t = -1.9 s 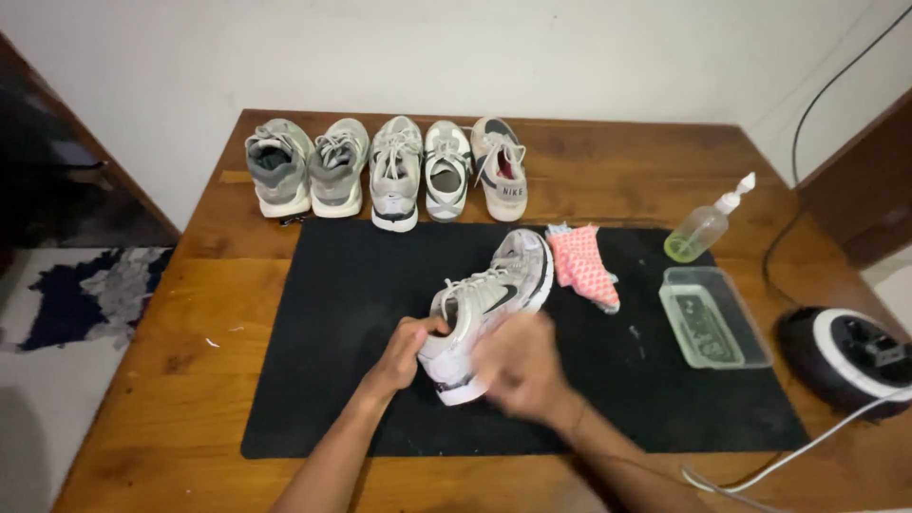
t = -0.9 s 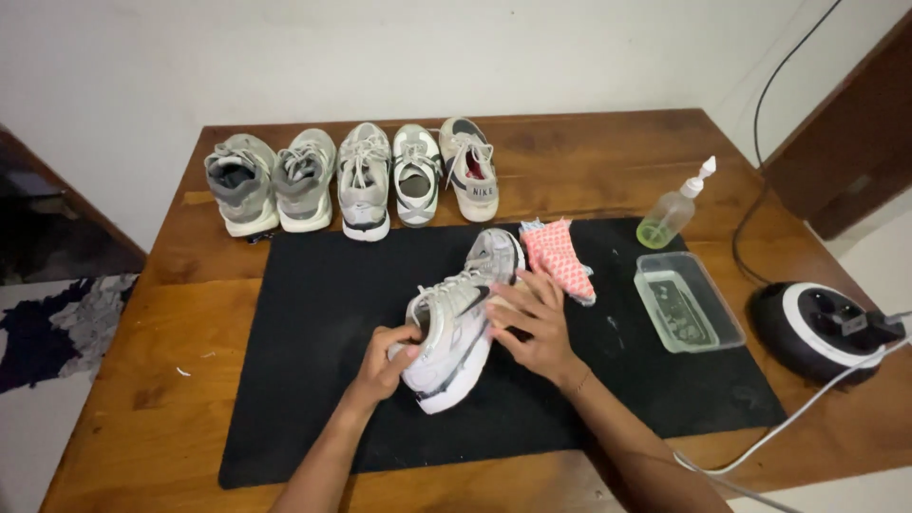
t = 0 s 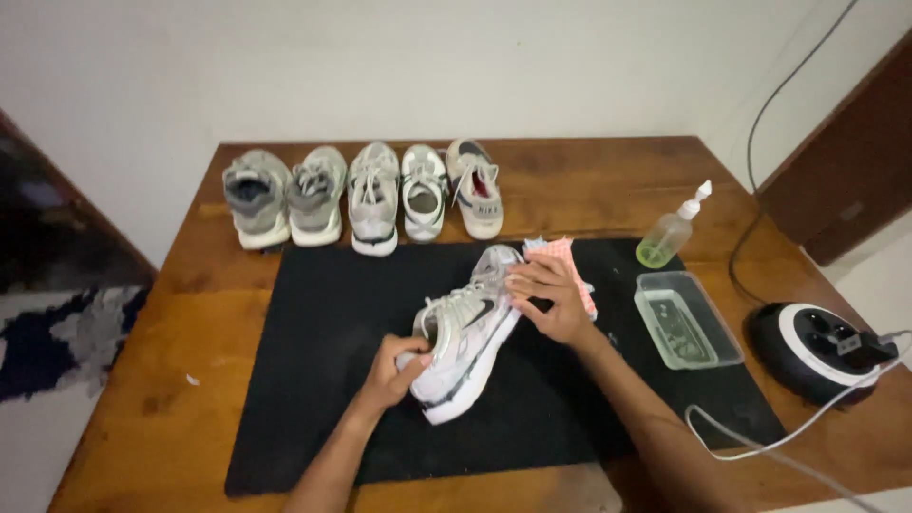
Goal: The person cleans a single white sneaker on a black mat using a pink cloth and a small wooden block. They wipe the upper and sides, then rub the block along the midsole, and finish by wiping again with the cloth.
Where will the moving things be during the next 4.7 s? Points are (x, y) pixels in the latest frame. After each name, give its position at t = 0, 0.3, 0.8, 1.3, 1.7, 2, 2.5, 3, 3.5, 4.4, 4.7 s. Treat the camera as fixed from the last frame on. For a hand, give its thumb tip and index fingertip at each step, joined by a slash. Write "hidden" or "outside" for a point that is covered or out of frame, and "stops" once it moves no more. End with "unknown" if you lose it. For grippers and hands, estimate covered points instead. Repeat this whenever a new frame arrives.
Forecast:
pink patterned cloth: (561, 265) (561, 265) (561, 265) (561, 265) (561, 265) (561, 265) (542, 289) (493, 279) (460, 344) (488, 287) (447, 341)
wooden block brush: (527, 285) (522, 286) hidden hidden hidden (614, 352) stops
left hand: (432, 356)/(431, 346) (430, 354)/(414, 370) (422, 352)/(415, 365) (428, 356)/(429, 353) (429, 352)/(426, 354) (428, 355)/(428, 347) (424, 352)/(423, 359) (430, 352)/(427, 350) (419, 350)/(401, 370) (423, 350)/(415, 366) (413, 351)/(408, 348)
right hand: (506, 313)/(503, 303) (507, 317)/(501, 305) (532, 348)/(538, 327) (554, 341)/(565, 327) (588, 324)/(611, 309) (581, 272)/(605, 267) (534, 277)/(545, 272) (514, 302)/(495, 283) (482, 375)/(461, 359) (496, 329)/(493, 303) (491, 378)/(456, 369)

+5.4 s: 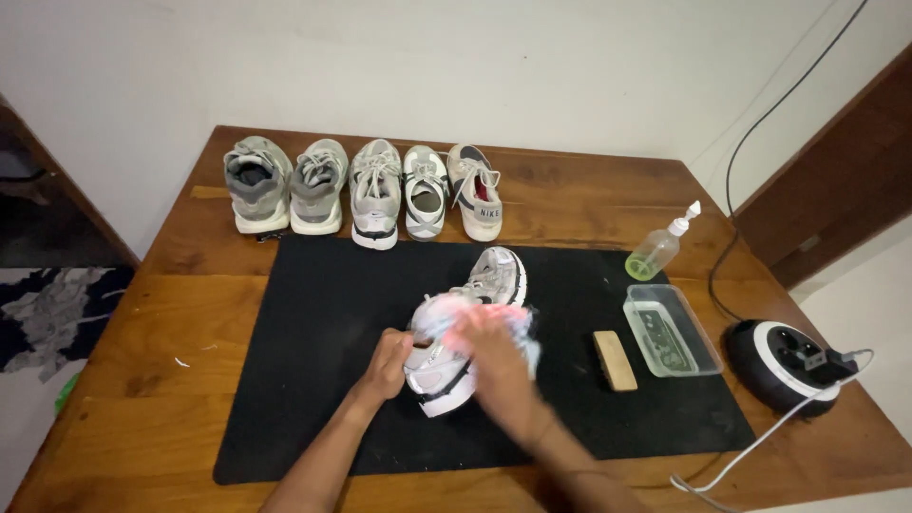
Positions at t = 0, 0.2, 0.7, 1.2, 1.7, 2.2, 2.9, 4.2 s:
pink patterned cloth: (476, 322) (454, 369) (492, 410) (428, 398) (420, 416) (420, 360) (485, 429) (482, 391)
left hand: (409, 335)/(419, 361) (407, 333)/(419, 356) (405, 330)/(428, 355) (402, 331)/(422, 359) (404, 331)/(432, 351) (395, 320)/(432, 331) (402, 327)/(441, 344) (398, 319)/(437, 354)
right hand: (484, 347)/(468, 326) (446, 404)/(417, 396) (519, 399)/(505, 394) (426, 419)/(417, 421) (403, 439)/(403, 447) (425, 404)/(404, 403) (492, 431)/(463, 436) (503, 374)/(489, 379)

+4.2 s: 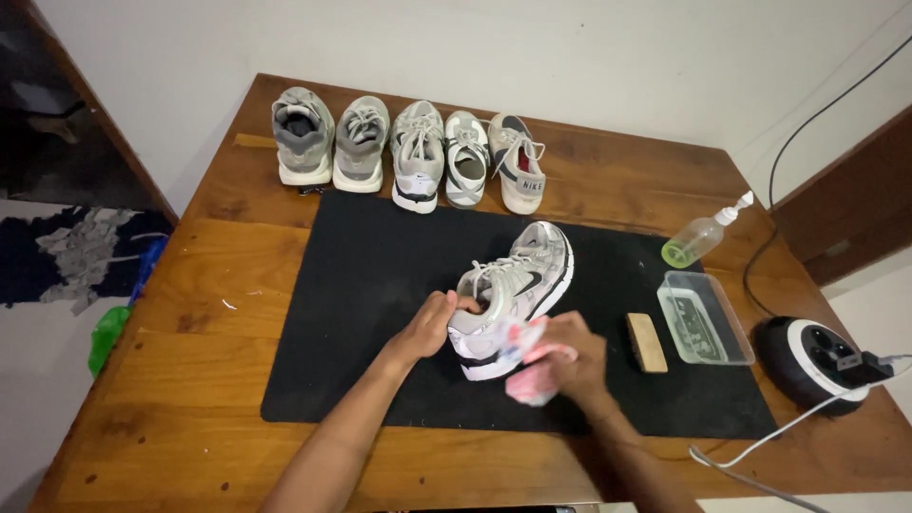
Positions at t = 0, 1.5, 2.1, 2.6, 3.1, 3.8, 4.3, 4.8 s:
pink patterned cloth: (529, 359) (522, 320) (539, 297) (488, 360) (564, 370) (519, 305) (589, 359) (565, 254)
left hand: (451, 282)/(483, 320) (446, 282)/(477, 316) (435, 289)/(473, 310) (434, 283)/(475, 309) (461, 300)/(483, 301) (457, 294)/(480, 311) (457, 296)/(482, 303) (457, 290)/(482, 301)
right hand: (548, 345)/(533, 349) (539, 331)/(516, 334) (557, 324)/(543, 296) (472, 395)/(452, 397) (596, 335)/(578, 320) (503, 340)/(479, 319) (595, 340)/(570, 331) (568, 279)/(547, 273)

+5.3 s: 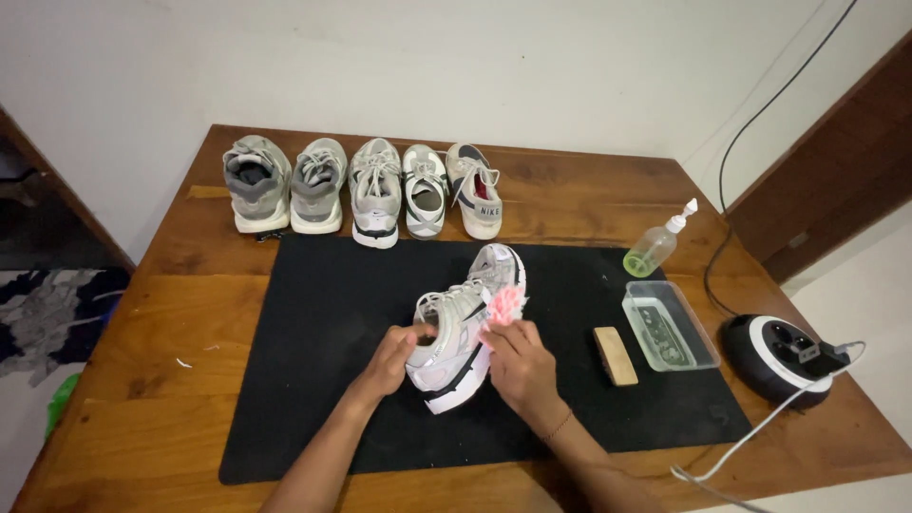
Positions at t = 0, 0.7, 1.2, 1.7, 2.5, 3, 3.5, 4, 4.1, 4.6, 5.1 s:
pink patterned cloth: (504, 306) (527, 280) (511, 289) (510, 326) (499, 296) (462, 406) (539, 311) (444, 399) (434, 434) (579, 288) (499, 260)
left hand: (413, 324)/(445, 336) (412, 322)/(443, 342) (411, 321)/(443, 341) (412, 320)/(444, 331) (412, 324)/(444, 334) (408, 329)/(443, 343) (407, 329)/(443, 351) (399, 331)/(426, 339) (402, 329)/(438, 347) (405, 323)/(442, 341) (402, 321)/(442, 334)
right hand: (496, 343)/(481, 337) (516, 301)/(508, 296) (497, 310)/(495, 301) (491, 324)/(489, 315) (500, 334)/(491, 307) (470, 432)/(435, 424) (559, 316)/(551, 288) (453, 437)/(418, 425) (442, 459)/(415, 454) (610, 274)/(598, 269) (512, 281)/(496, 262)

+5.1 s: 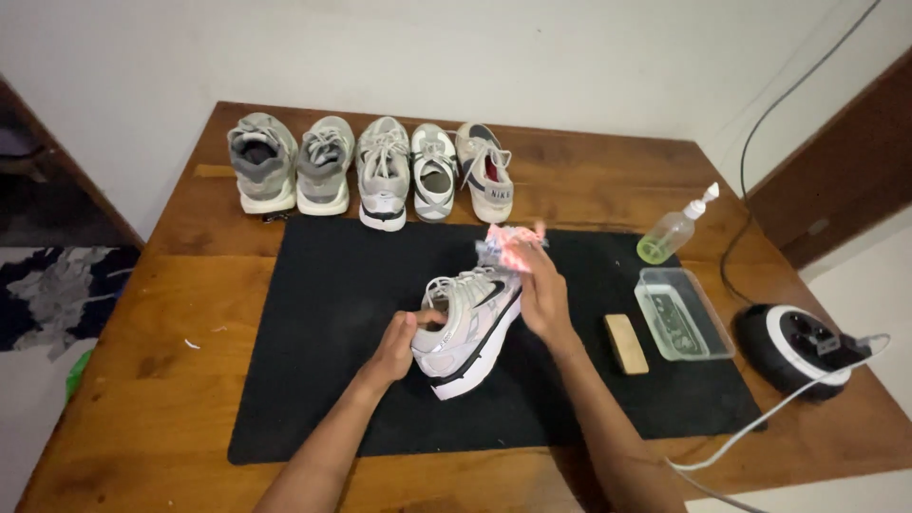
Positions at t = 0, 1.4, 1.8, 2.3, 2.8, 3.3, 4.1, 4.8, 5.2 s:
white sneaker with black swoosh: (467, 316) (465, 311) (457, 310) (457, 312) (442, 314) (441, 312) (443, 311) (464, 314) (464, 312)
pink patterned cloth: (512, 248) (569, 361) (586, 241) (572, 275) stops
wooden block brush: (626, 343) (626, 343) (626, 343) (626, 343) (637, 320) (690, 311) (706, 297) (722, 303) (673, 291)
left hand: (412, 309)/(452, 322) (395, 316)/(436, 328) (387, 318)/(423, 320) (383, 320)/(424, 327) (365, 321)/(405, 325) (363, 317)/(403, 321) (368, 319)/(404, 321) (392, 334)/(421, 330) (427, 343)/(427, 323)
right hand: (525, 269)/(509, 250) (622, 329)/(602, 309) (611, 235)/(602, 236) (612, 257)/(623, 244) (641, 337)/(640, 328) (692, 318)/(693, 329) (702, 313)/(704, 302) (710, 315)/(711, 307) (663, 310)/(666, 292)

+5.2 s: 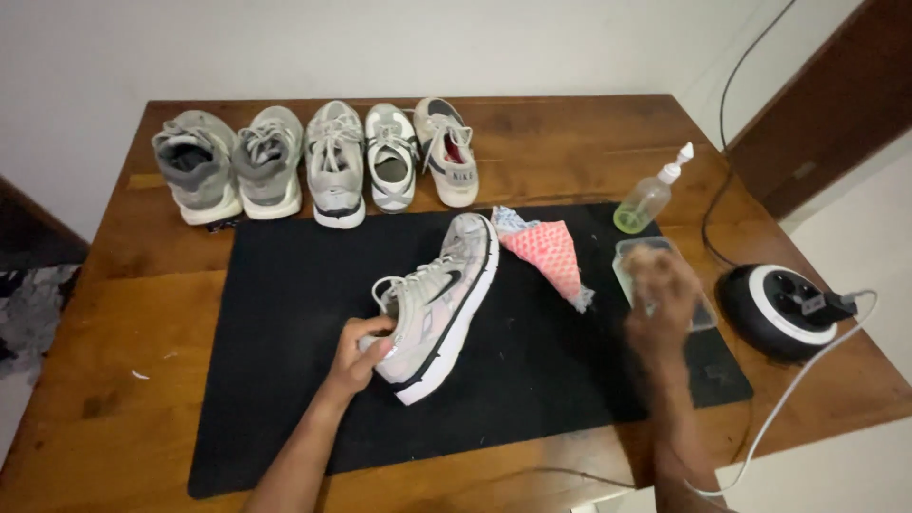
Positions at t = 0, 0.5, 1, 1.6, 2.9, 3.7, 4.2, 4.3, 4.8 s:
white sneaker with black swoosh: (433, 305) (431, 310) (429, 300) (430, 303) (431, 291) (427, 286) (428, 291) (427, 298) (432, 288)
wooden block brush: (644, 265) (467, 306) (447, 334) (464, 290) (449, 293) (398, 372) (446, 298) (467, 271) (446, 314)
left hand: (396, 342)/(396, 320) (397, 341)/(398, 336) (391, 334)/(385, 334) (391, 335)/(386, 345) (388, 317)/(386, 333) (390, 313)/(379, 332) (391, 315)/(384, 335) (393, 316)/(385, 334) (390, 315)/(390, 323)
right hand: (635, 287)/(637, 267) (463, 335)/(446, 328) (443, 358)/(444, 350) (450, 321)/(451, 310) (442, 335)/(439, 321) (397, 403)/(391, 392) (436, 338)/(434, 326) (454, 311)/(454, 288) (442, 341)/(442, 332)

